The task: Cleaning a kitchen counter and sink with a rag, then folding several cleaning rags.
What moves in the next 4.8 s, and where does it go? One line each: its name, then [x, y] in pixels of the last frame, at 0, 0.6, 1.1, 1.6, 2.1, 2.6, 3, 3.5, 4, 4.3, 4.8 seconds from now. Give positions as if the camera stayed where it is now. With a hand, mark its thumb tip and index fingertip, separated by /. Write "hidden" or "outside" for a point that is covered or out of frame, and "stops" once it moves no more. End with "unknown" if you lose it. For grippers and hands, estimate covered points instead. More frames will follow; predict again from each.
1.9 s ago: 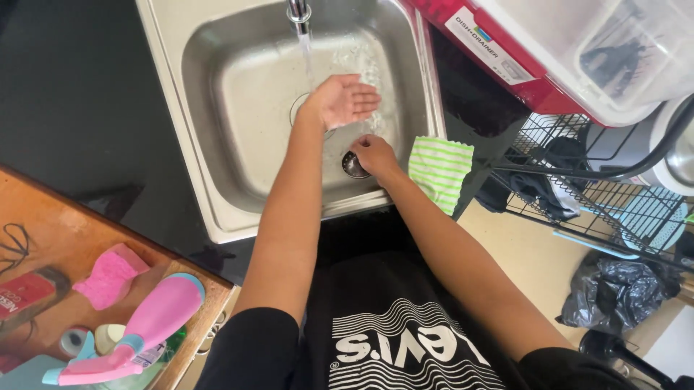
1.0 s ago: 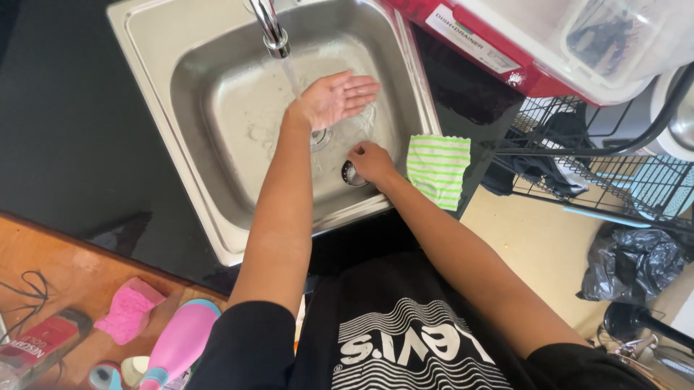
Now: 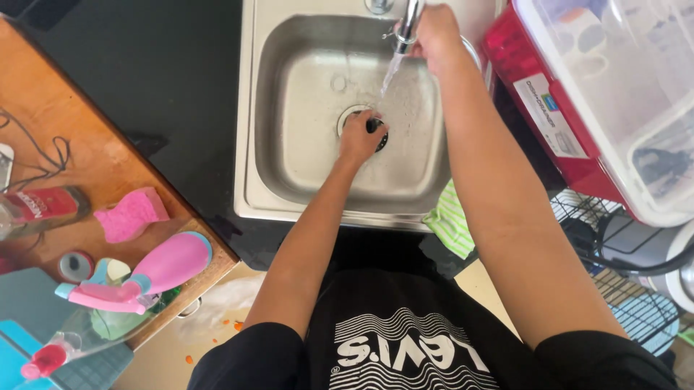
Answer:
perforated metal sink strainer: [375, 133] [368, 118] [396, 109] [405, 109] [403, 102] [404, 107] [384, 125] [387, 118] [373, 119] [359, 121] [365, 117]
black drain stopper: [374, 128] [365, 115] [362, 124] [359, 118] [344, 102] [337, 105] [337, 107] [308, 107] [318, 113] [331, 118] [360, 118]
left hand: [386, 127]/[377, 116] [371, 124]/[363, 101] [361, 127]/[355, 113] [352, 120]/[350, 117] [338, 108]/[337, 103] [336, 111]/[330, 105] [337, 115]/[333, 106] [313, 113]/[306, 106] [317, 118]/[311, 110] [332, 122]/[327, 115] [359, 125]/[359, 117]
right hand: [419, 4]/[405, 17] [372, 110]/[367, 117] [402, 103]/[403, 95] [410, 105]/[414, 97] [411, 98]/[417, 94] [412, 104]/[426, 87] [394, 117]/[401, 114] [398, 111]/[403, 111] [384, 114]/[388, 114] [374, 121]/[374, 117] [415, 127]/[412, 124]

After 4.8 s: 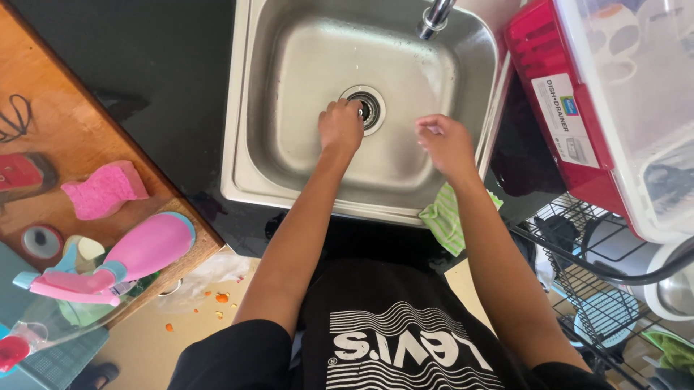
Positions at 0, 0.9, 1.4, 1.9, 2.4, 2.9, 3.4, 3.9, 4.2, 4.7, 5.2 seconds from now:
green and white striped rag: [449, 217] [490, 197] [505, 224] [526, 206] [356, 225] [264, 137] [286, 23] [406, 66] [395, 67] [262, 52] [347, 123]
left hand: [358, 118]/[359, 110] [364, 118]/[363, 113] [370, 138]/[371, 106] [330, 178]/[317, 187] [262, 164]/[236, 141] [256, 165]/[227, 140] stops
right hand: [418, 129]/[415, 125] [444, 220]/[462, 196] [430, 222]/[456, 192] [458, 178]/[467, 158] [362, 191]/[360, 185] [279, 163]/[272, 137] [286, 62]/[291, 25] [406, 83]/[434, 60] [400, 76]/[434, 60] [273, 90]/[277, 59] [357, 116]/[361, 105]

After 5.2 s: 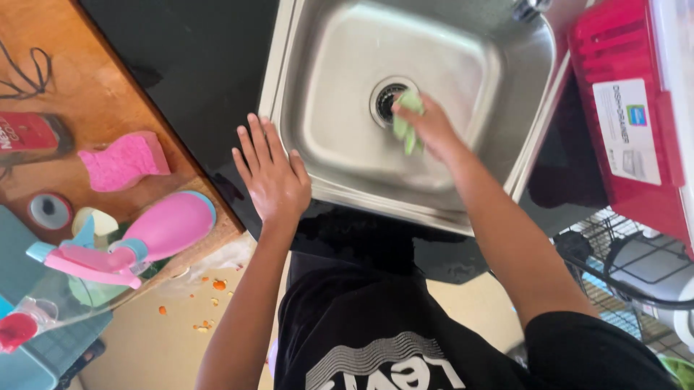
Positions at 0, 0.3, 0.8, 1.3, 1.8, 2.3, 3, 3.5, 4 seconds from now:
green and white striped rag: [408, 117] [418, 96] [406, 109] [413, 86] [430, 93] [415, 101] [426, 83] [420, 35] [331, 147]
right hand: [394, 111]/[397, 100] [415, 94]/[420, 74] [409, 61]/[412, 79] [402, 95]/[418, 68] [430, 84]/[432, 71] [432, 63]/[423, 95] [429, 76]/[440, 69] [408, 55]/[422, 22] [347, 145]/[318, 138]

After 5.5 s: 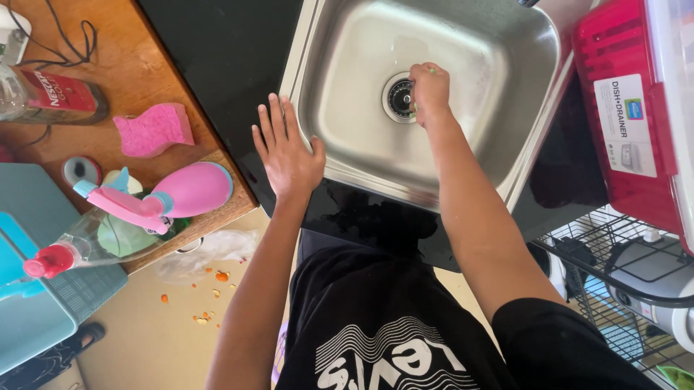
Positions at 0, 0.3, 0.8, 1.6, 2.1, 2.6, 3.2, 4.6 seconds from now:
green and white striped rag: [416, 100] [411, 98] [412, 140] [460, 180] [477, 196] [313, 96] [311, 81] [487, 9]
left hand: [311, 140]/[282, 97] [311, 140]/[282, 97] [312, 140]/[283, 97] [450, 192]/[445, 157] [297, 99]/[281, 72] [271, 92]/[258, 67] stops
right hand: [413, 71]/[417, 77] [407, 66]/[412, 69] [425, 113]/[406, 120] [480, 172]/[463, 172] [438, 195]/[435, 179] [306, 92]/[305, 93] [328, 47]/[322, 52] outside

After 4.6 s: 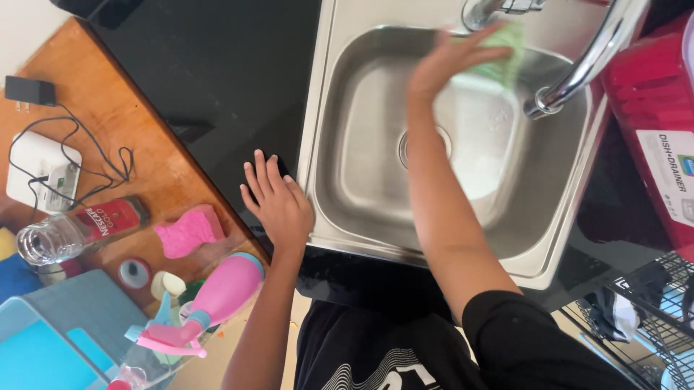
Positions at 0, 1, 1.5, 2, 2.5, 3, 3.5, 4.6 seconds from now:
green and white striped rag: [497, 54] [497, 85] [397, 69] [494, 214] [557, 83] [537, 97] [435, 119] [462, 141]
right hand: [453, 29]/[501, 33] [461, 109]/[489, 82] [375, 106]/[379, 74] [473, 223]/[490, 219] [543, 139]/[548, 108] [527, 142]/[530, 115] [417, 152]/[421, 121] [469, 142]/[464, 123]

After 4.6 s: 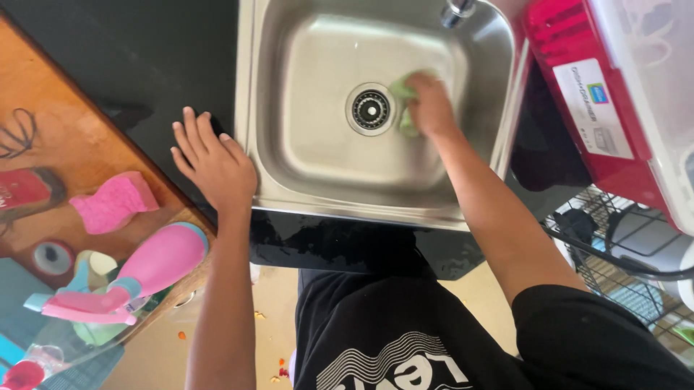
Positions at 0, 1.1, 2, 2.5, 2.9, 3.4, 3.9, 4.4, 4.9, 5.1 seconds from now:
green and white striped rag: [406, 104] hidden [399, 131] [390, 136] [409, 126] [403, 127] [381, 137] [389, 135] [397, 133] [414, 128]
left hand: [223, 139]/[204, 114] [223, 141]/[203, 117] [225, 143]/[205, 119] [224, 143]/[205, 118] [223, 144]/[204, 119] [223, 143]/[204, 119] [221, 141]/[203, 117] [222, 141]/[204, 117] [224, 143]/[205, 119] [247, 144]/[232, 120]
right hand: [412, 104]/[405, 86] [371, 125]/[375, 111] [375, 118]/[373, 114] [368, 122]/[371, 113] [400, 93]/[395, 98] [387, 104]/[388, 104] [374, 119]/[370, 114] [370, 112]/[374, 113] [392, 112]/[400, 102] [427, 109]/[420, 105]

